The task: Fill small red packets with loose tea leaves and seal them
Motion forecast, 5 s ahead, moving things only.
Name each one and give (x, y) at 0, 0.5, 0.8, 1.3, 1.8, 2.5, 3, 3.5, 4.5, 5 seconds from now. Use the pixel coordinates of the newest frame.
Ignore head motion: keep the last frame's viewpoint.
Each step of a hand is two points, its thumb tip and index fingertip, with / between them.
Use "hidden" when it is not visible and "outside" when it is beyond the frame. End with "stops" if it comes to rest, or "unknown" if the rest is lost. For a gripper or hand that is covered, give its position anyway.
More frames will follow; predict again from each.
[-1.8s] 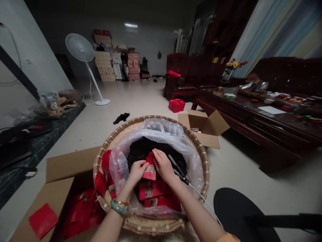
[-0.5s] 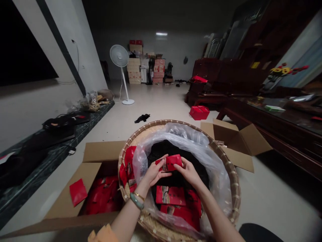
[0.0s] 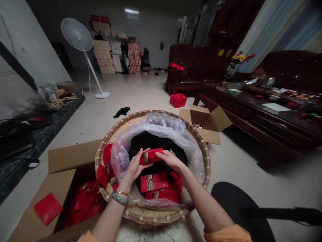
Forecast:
small red tea packet: (151, 157) (153, 153) (152, 156) (148, 159) (137, 152) (135, 154) (139, 152) (139, 153) (149, 152) (149, 152)
handful of dark tea leaves: hidden hidden hidden hidden hidden hidden (151, 152) (157, 148) (155, 146) (154, 145)
left hand: (143, 149)/(149, 148) (152, 159)/(148, 146) (148, 161)/(150, 148) (148, 165)/(149, 150) (141, 155)/(135, 146) (141, 155)/(132, 146) (143, 154)/(136, 145) (145, 155)/(138, 146) (153, 154)/(148, 145) (153, 154)/(148, 145)
right hand: (156, 153)/(150, 155) (157, 150)/(150, 154) (155, 148)/(148, 154) (150, 151)/(143, 158) (153, 155)/(151, 151) (149, 162)/(148, 146) (151, 161)/(149, 148) (155, 154)/(155, 144) (160, 148)/(152, 142) (161, 147)/(154, 144)

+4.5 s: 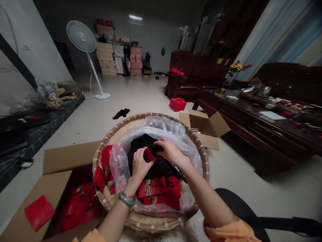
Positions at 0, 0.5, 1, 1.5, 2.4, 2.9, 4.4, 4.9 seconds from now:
small red tea packet: (148, 155) (148, 156) (145, 155) (147, 159) (146, 160) (146, 161) (145, 159) (151, 161)
handful of dark tea leaves: (155, 149) (154, 148) (150, 149) (147, 157) hidden hidden hidden hidden
left hand: (153, 157)/(148, 148) (153, 157)/(148, 148) (150, 155)/(142, 147) (152, 159)/(146, 148) (150, 163)/(148, 158) (148, 162)/(147, 158) (148, 160)/(149, 153) (152, 153)/(156, 154)
right hand: (160, 152)/(153, 145) (161, 150)/(154, 148) (158, 155)/(154, 149) (151, 154)/(147, 153) (158, 159)/(152, 160) (159, 154)/(156, 148) (149, 162)/(148, 161) (155, 157)/(155, 156)

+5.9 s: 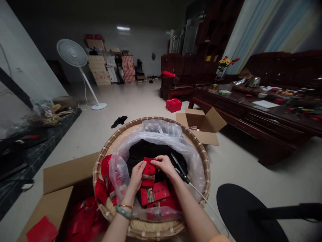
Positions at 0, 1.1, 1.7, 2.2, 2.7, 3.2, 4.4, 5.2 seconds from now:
small red tea packet: (148, 172) (146, 173) (149, 164) (141, 161) (142, 162) stops
left hand: (147, 162)/(149, 161) (151, 170)/(149, 162) (152, 170)/(150, 163) (145, 164)/(140, 160) (146, 165)/(143, 160) (147, 166)/(144, 161) stops
right hand: (150, 161)/(153, 163) (167, 165)/(164, 161) (158, 151)/(153, 151) (153, 166)/(150, 158) (155, 160)/(150, 154) (151, 155)/(144, 152) (152, 163)/(149, 163) (150, 166)/(148, 162)

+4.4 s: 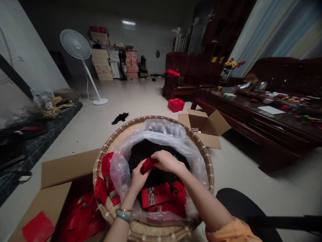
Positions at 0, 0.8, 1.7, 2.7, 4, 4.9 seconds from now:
small red tea packet: (146, 165) (147, 165) (152, 172) (149, 175) (151, 180) (150, 184)
black handheld heat sealer: (182, 167) (182, 167) (182, 167) (175, 166) (160, 165) (159, 169)
left hand: (150, 168)/(148, 159) (150, 167)/(148, 161) (151, 162)/(152, 160) (155, 169)/(154, 166) (149, 159)/(155, 161) (148, 161)/(153, 165)
right hand: (155, 164)/(152, 164) (154, 168)/(151, 164) (152, 159)/(155, 163) (174, 169)/(177, 158) (158, 168)/(154, 163) (157, 170)/(154, 165)

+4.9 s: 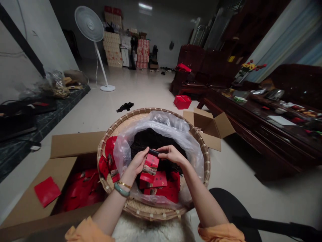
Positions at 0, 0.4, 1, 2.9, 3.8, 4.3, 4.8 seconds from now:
small red tea packet: (149, 168) (149, 168) (150, 167) (154, 166) (153, 162) (154, 163) (150, 162)
left hand: (150, 148)/(154, 152) (150, 148)/(154, 151) (153, 152)/(155, 153) (153, 150)/(158, 149) (157, 154)/(157, 155) (158, 155)/(158, 153) (150, 148)/(150, 150)
right hand: (157, 156)/(154, 152) (158, 157)/(155, 153) (158, 156)/(156, 151) (160, 154)/(160, 154) (160, 157)/(161, 155) stops

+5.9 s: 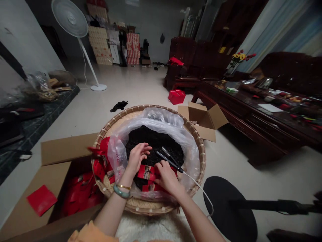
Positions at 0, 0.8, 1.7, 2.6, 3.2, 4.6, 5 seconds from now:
small red tea packet: (150, 173) (151, 157) (148, 163) (147, 161) (143, 151) (149, 148) (137, 145)
left hand: (145, 145)/(148, 145) (152, 152)/(151, 150) (146, 157)/(147, 157) (147, 149)/(146, 152) (140, 146)/(145, 141) (145, 153)/(146, 141) (138, 149)/(131, 140)
right hand: (158, 178)/(156, 169) (160, 156)/(158, 145) (152, 158)/(150, 149) (152, 148)/(149, 144) (151, 151)/(147, 148) (154, 138)/(146, 146) (149, 148)/(153, 136)

